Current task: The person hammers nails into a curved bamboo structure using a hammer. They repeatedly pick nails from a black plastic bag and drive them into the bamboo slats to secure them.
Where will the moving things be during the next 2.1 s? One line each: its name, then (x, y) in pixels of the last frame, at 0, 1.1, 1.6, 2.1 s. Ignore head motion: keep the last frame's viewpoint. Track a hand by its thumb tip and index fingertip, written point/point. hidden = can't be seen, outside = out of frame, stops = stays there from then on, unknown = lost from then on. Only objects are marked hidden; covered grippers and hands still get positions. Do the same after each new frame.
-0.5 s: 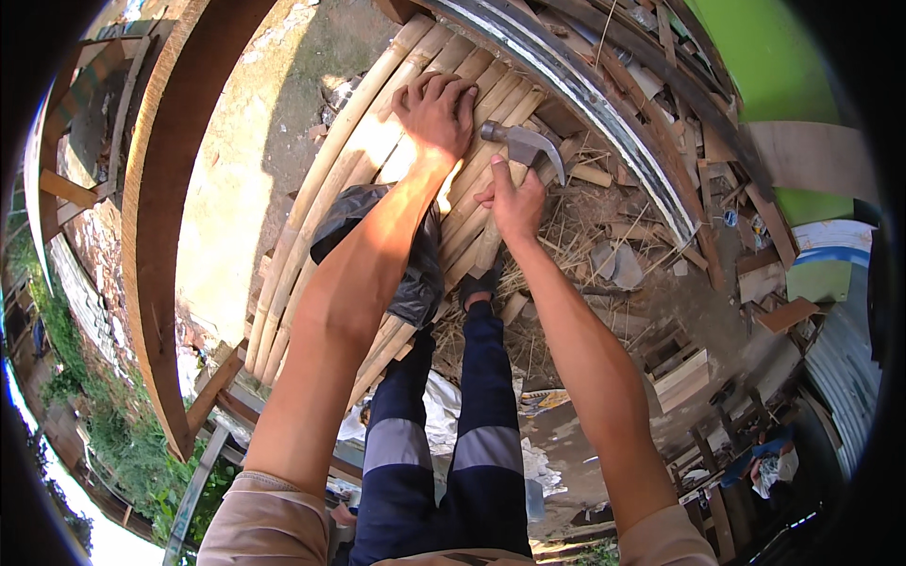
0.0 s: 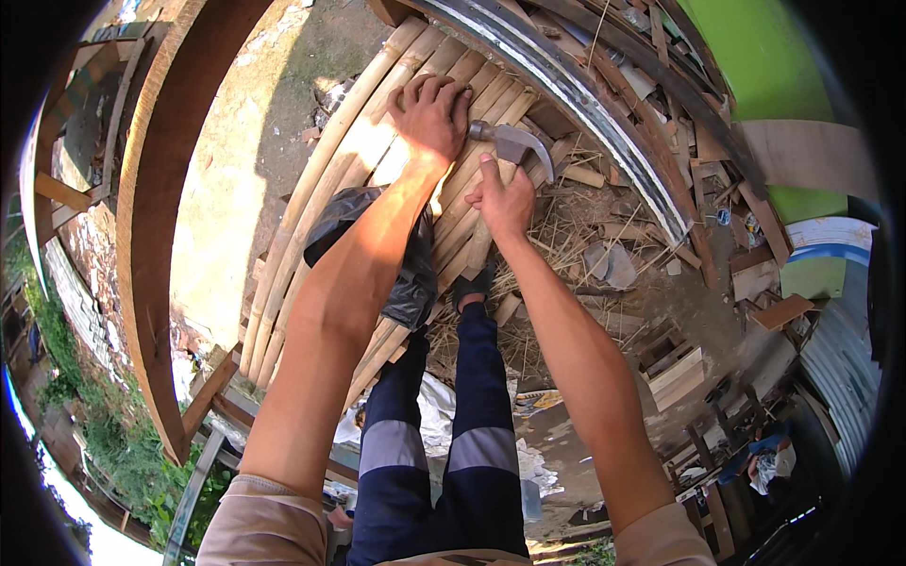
claw hammer with wooden handle: (505, 164) (517, 118) (514, 123) (524, 119)
right hand: (483, 154)/(487, 174) (486, 117)/(502, 101) (484, 121)/(496, 107) (491, 115)/(507, 105)

